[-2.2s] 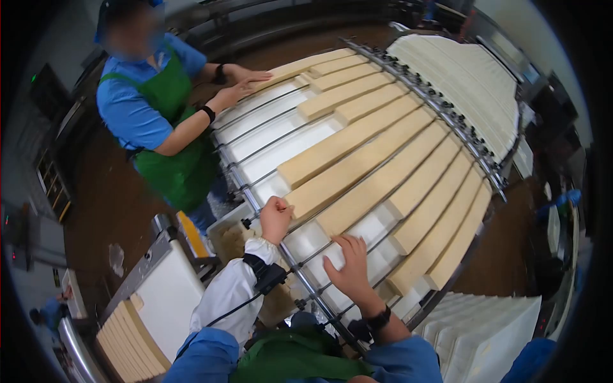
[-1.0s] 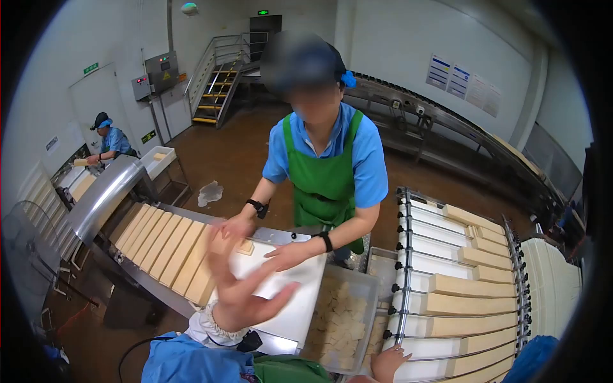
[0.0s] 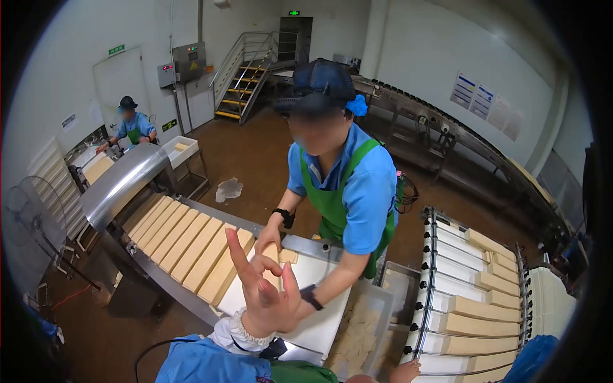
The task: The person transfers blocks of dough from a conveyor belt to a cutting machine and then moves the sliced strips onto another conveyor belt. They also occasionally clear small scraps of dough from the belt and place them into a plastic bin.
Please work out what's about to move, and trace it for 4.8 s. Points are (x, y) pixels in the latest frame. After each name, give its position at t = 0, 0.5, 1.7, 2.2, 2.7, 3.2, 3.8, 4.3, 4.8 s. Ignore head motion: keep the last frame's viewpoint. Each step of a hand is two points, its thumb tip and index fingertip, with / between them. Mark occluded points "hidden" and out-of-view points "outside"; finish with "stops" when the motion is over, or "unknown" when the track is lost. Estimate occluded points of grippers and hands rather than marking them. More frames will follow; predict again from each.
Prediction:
long beige dough block: (226, 266) (226, 266) (218, 254) (244, 261) (287, 296) (439, 355) (467, 359) (491, 341) hidden
left hand: (281, 264)/(253, 273) (346, 321)/(373, 293) (224, 304)/(211, 286) (229, 311)/(227, 294) (249, 316)/(246, 295) (388, 367)/(398, 344) (430, 362)/(430, 353) (407, 346)/(406, 339) (246, 317)/(235, 304)
right hand: (390, 359)/(407, 361) (391, 367)/(411, 361) (239, 250)/(248, 235) (258, 250)/(271, 245) (306, 310)/(312, 295) (438, 367)/(450, 351) (443, 364)/(457, 355) (430, 358)/(454, 341) (288, 300)/(287, 282)

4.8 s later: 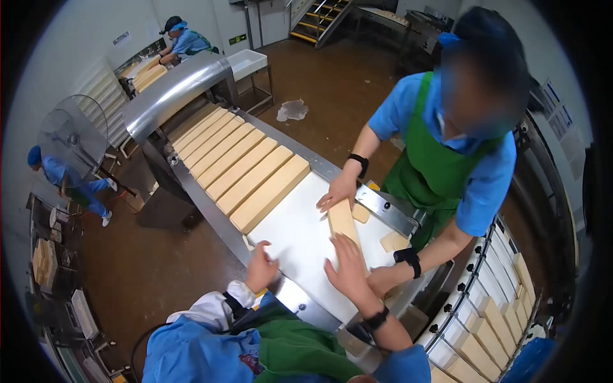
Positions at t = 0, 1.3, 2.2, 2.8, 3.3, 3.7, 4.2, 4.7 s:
long beige dough block: (270, 194) (304, 234) (371, 309) outside outside outside outside hidden
long beige dough block: (254, 180) (254, 180) (254, 180) (254, 180) (254, 180) (254, 180) (254, 180) (278, 201)
small dough scrap: hidden hidden hidden hidden outside (402, 347) hidden hidden
left hand: (278, 261)/(270, 244) (260, 239)/(266, 215) (335, 297)/(355, 276) outside outside/(415, 377) (396, 351)/(405, 330) (321, 289)/(319, 268) (255, 241)/(244, 222)
right hand: (330, 260)/(336, 240) (335, 219)/(355, 222) (396, 337)/(413, 326) outside outside outside/(421, 382) (396, 331)/(414, 315) (293, 184)/(305, 169)

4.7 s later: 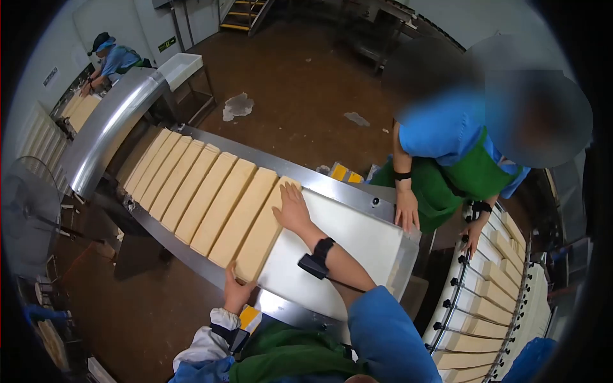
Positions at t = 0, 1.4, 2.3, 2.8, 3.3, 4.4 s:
long beige dough block: (265, 231) (376, 301) outside outside outside hidden
left hand: (255, 281)/(235, 263) (332, 306)/(337, 281) outside outside/(423, 381) (408, 348)/(415, 331) (335, 311)/(334, 299)
right hand: (277, 209)/(285, 187) (398, 313)/(406, 297) outside outside (438, 371)/(458, 361) (386, 321)/(394, 307)

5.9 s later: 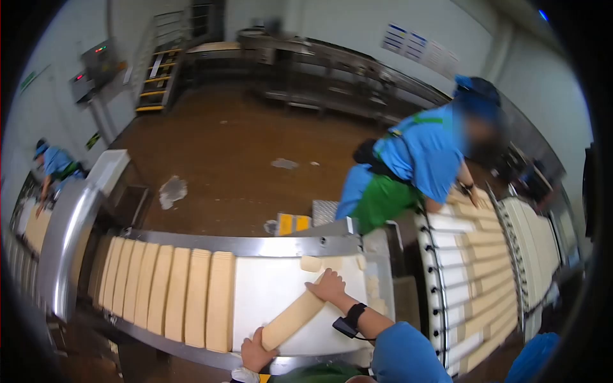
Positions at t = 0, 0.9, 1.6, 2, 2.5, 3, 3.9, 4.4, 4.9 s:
long beige dough block: (295, 318) (482, 291) (499, 288) (509, 281) (505, 284) (524, 277) (524, 277) hidden hidden
long beige dough block: (197, 298) (197, 298) (197, 298) (197, 298) (197, 298) (197, 298) (197, 298) (197, 298) (241, 309)
left hand: (277, 352)/(259, 328) (431, 317)/(432, 294) (455, 305)/(452, 282) (451, 298)/(445, 281) (436, 300)/(436, 291) (404, 317)/(396, 308) (389, 337)/(381, 330) (276, 362)/(262, 355) (255, 352)/(230, 340)
right hand: (304, 287)/(325, 272) (461, 301)/(466, 281) (471, 281)/(478, 285) (462, 298)/(466, 296) (452, 298)/(463, 286) (463, 315)/(475, 303) (456, 301)/(470, 284) (329, 339)/(322, 321) (235, 279)/(239, 256)

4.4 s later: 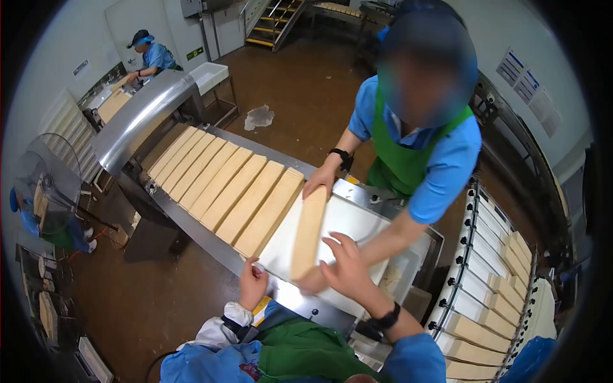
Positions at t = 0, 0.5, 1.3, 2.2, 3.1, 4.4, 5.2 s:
long beige dough block: (270, 213) (267, 213) (320, 254) outside outside hidden hidden
left hand: (268, 273)/(260, 259) (256, 258)/(243, 239) (280, 274)/(283, 247) outside/(408, 374) (414, 380)/(422, 371) (383, 316)/(381, 298) (382, 310)/(380, 290)
right hand: (325, 262)/(329, 239) (279, 190)/(293, 174) (343, 250)/(367, 247) outside/(442, 379) (424, 382)/(442, 375) (413, 344)/(429, 342) (403, 345)/(430, 344)

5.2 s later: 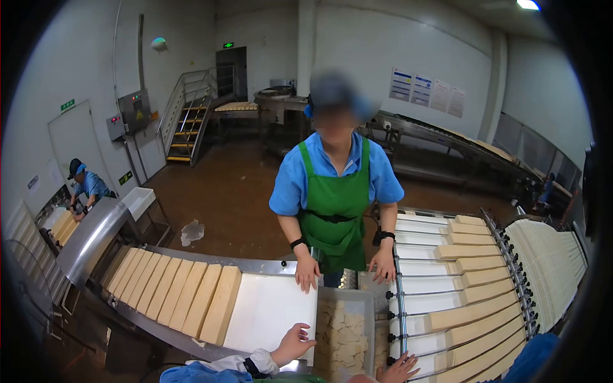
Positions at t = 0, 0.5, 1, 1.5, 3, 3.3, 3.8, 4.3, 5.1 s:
long beige dough block: (202, 301) (202, 301) (202, 301) (202, 301) (258, 316) (342, 308) (442, 293) (456, 291) (429, 291)
left hand: (316, 342)/(307, 328) (317, 346)/(310, 332) (289, 340)/(280, 327) (216, 343)/(207, 335) (236, 342)/(229, 321) (301, 328)/(298, 309) (411, 302)/(408, 287) (411, 303)/(409, 301) (242, 341)/(233, 331)
right hand: (378, 366)/(405, 352) (383, 363)/(403, 352) (343, 349)/(352, 334) (218, 312)/(218, 297) (288, 322)/(286, 307) (365, 319)/(369, 302) (436, 298)/(453, 285) (416, 339)/(424, 330) (289, 317)/(289, 306)

